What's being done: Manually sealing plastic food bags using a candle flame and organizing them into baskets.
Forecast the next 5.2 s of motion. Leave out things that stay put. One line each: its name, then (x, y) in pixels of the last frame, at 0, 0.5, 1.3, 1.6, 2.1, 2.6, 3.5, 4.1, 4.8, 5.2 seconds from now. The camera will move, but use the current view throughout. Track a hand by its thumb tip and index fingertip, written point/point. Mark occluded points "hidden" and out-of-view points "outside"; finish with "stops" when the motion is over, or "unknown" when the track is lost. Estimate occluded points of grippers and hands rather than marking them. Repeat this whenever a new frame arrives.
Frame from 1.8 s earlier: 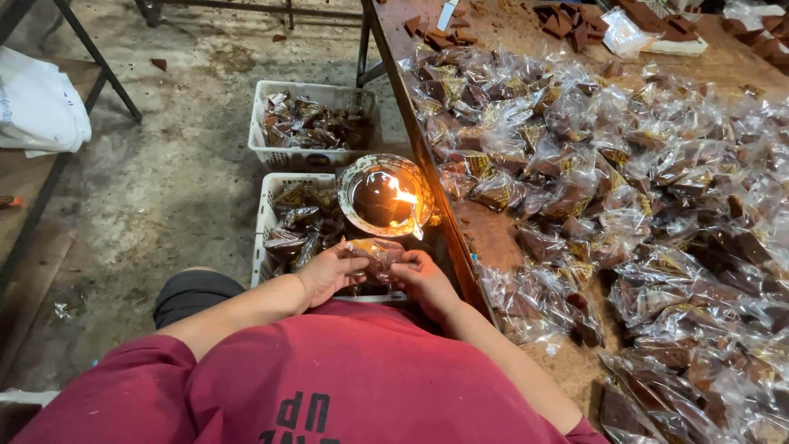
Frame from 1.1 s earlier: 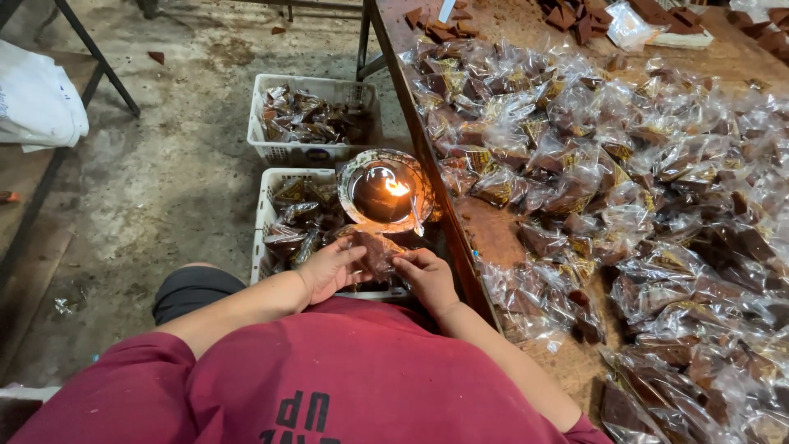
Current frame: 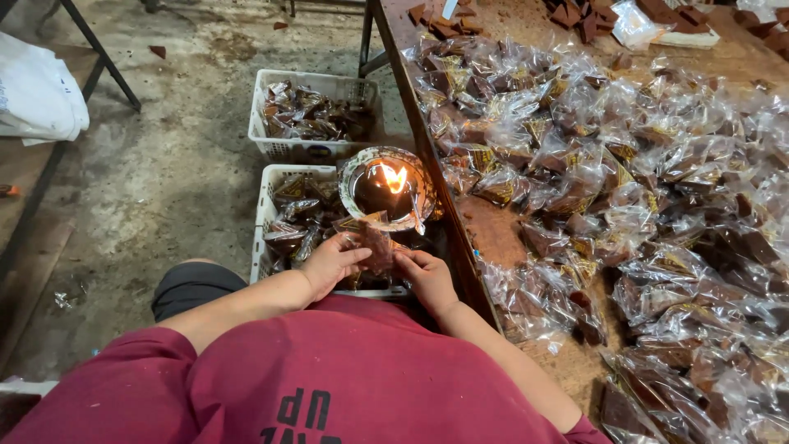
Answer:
clear bag of brown sweets: (375, 245) (378, 242) (381, 251) (380, 263) (387, 270) (386, 270) (383, 223) (398, 257) (346, 276) (346, 276)
left hand: (373, 252)/(369, 237) (369, 249)/(367, 230) (374, 263)/(374, 247) (373, 260)/(371, 251) (383, 262)/(377, 263) (392, 294)/(389, 255) (394, 216)/(390, 232) (394, 269)/(397, 240) (340, 244)/(319, 230) (352, 260)/(340, 243)
right hand: (391, 256)/(390, 258) (406, 248)/(400, 253) (389, 262)/(392, 262) (395, 262)/(387, 249) (415, 249)/(408, 234) (397, 245)/(406, 261) (446, 229)/(436, 223) (417, 239)/(412, 242) (516, 237)/(550, 221) (488, 222)/(506, 214)

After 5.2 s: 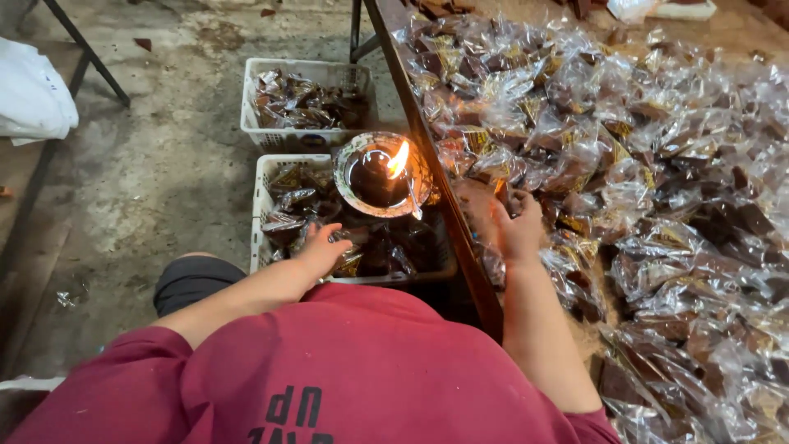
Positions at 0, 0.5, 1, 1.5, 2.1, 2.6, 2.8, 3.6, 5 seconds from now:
clear bag of brown sweets: (505, 197) (374, 247) (386, 254) (387, 248) (392, 244) (395, 218) (384, 200) (383, 233) (356, 247)
small bunch of bagged sweets: (555, 271) (555, 271) (555, 271) (555, 271) (555, 271) (555, 271) (555, 271) (555, 271) (532, 275)
left hand: (352, 246)/(339, 229) (373, 253)/(365, 216) (380, 248)/(378, 242) (386, 270)/(380, 251) (392, 270)/(388, 244) (388, 238)/(386, 245) (378, 213)/(379, 228) (375, 234)/(361, 210) (255, 241)/(256, 237)
right hand: (487, 202)/(505, 194) (393, 241)/(395, 239) (409, 226)/(408, 215) (391, 238)/(390, 250) (432, 213)/(424, 208) (450, 207)/(441, 203) (444, 208)/(435, 207) (406, 228)/(404, 236) (502, 295)/(526, 265)

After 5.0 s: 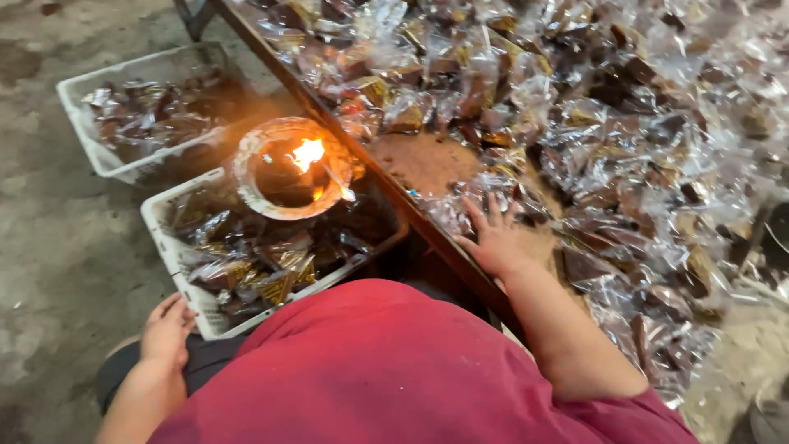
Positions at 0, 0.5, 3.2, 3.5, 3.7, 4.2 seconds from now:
small bunch of bagged sweets: (475, 210) (451, 174) (463, 165) stops
heap of bagged sweets: hidden hidden (600, 137) (603, 147) (590, 151) (513, 158)
left hand: (183, 296)/(182, 291) (205, 317)/(202, 317) unknown
right hand: (455, 238)/(465, 199) (427, 202)/(428, 168) (513, 137)/(546, 111) (575, 148)/(611, 151) (556, 154)/(588, 160) (475, 174)/(501, 157)

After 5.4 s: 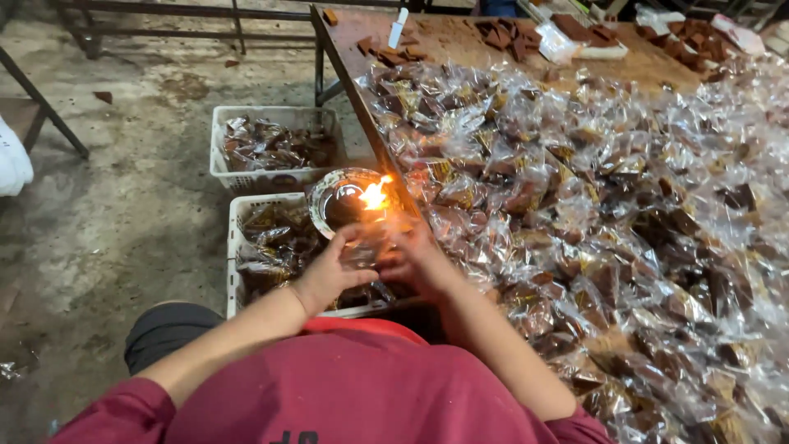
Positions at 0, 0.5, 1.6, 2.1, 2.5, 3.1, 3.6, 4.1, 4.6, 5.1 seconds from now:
clear bag of brown sweets: (372, 244) (360, 269) (361, 284) (363, 279) (370, 274) (359, 237) (360, 269) (329, 282) hidden hidden
clear bag of brown sweets: hidden hidden hidden hidden hidden hidden hidden (446, 227) (358, 272) (367, 284)
left hand: (373, 273)/(362, 229) (357, 273)/(346, 260) (360, 264)/(358, 272) (375, 290)/(368, 260) (379, 297)/(374, 277) (363, 236)/(367, 249) (361, 269)/(350, 247) (331, 262)/(301, 261) (354, 277)/(349, 259) (355, 271)/(352, 272)
right hand: (394, 232)/(404, 219) (373, 265)/(379, 260) (383, 257)/(386, 233) (375, 257)/(381, 268) (380, 247)/(379, 242) (405, 235)/(403, 229) (378, 260)/(383, 271) (427, 240)/(441, 227) (381, 254)/(379, 251) (375, 260)/(374, 246)

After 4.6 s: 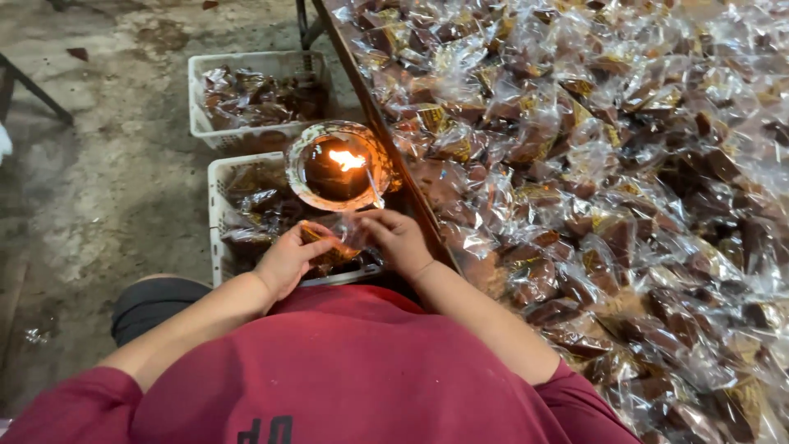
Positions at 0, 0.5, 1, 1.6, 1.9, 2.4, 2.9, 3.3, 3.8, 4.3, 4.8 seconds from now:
clear bag of brown sweets: (338, 239) (349, 251) (345, 249) (353, 237) (351, 213) (346, 203) (347, 240) (307, 241) hidden hidden hidden
clear bag of brown sweets: hidden hidden hidden hidden hidden hidden hidden (437, 180) (380, 187) (336, 237) (342, 249)
left hand: (334, 244)/(329, 224) (335, 238)/(332, 238) (351, 266)/(342, 240) (361, 259)/(352, 239) (351, 236)/(352, 240) (350, 218)/(354, 232) (341, 238)/(334, 217) (298, 231)/(279, 228) (318, 234)/(307, 213) (329, 241)/(319, 223) (322, 231)/(324, 239)
right hand: (361, 219)/(359, 215) (356, 225)/(355, 209) (353, 229)/(358, 236) (356, 219)/(357, 219) (411, 187)/(407, 182) (386, 199)/(384, 193) (353, 235)/(359, 243) (417, 191)/(433, 178) (396, 202)/(396, 181) (356, 227)/(362, 224) (359, 221)/(363, 192)

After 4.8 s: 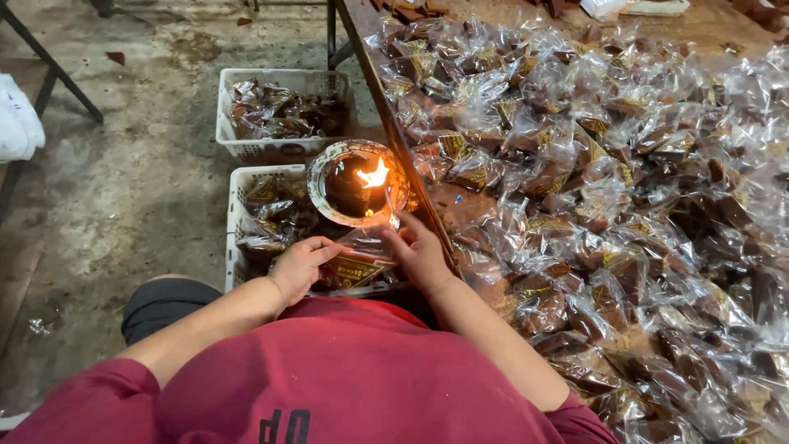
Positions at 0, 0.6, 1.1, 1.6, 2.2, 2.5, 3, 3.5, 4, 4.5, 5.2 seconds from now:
clear bag of brown sweets: (360, 261) (353, 258) (363, 254) (359, 207) (379, 248) (363, 260) (326, 267) hidden hidden hidden hidden
clear bag of brown sweets: hidden hidden hidden hidden hidden hidden (474, 243) (359, 274) (356, 269) (356, 262) (371, 255)
left hand: (342, 243)/(343, 250) (340, 242)/(337, 239) (366, 281)/(360, 260) (364, 224)/(365, 236) (378, 259)/(379, 260) (358, 254)/(358, 242) (319, 248)/(308, 240) (357, 274)/(350, 243) (354, 269)/(352, 257) (346, 253)/(346, 240) (367, 271)/(367, 265)
right hand: (380, 236)/(386, 208) (377, 241)/(383, 249) (393, 226)/(390, 214) (419, 213)/(412, 208) (384, 230)/(380, 232) (367, 253)/(376, 266) (462, 243)/(460, 226) (375, 268)/(363, 247) (370, 256)/(380, 219) (370, 247)/(375, 260) (421, 220)/(410, 216)

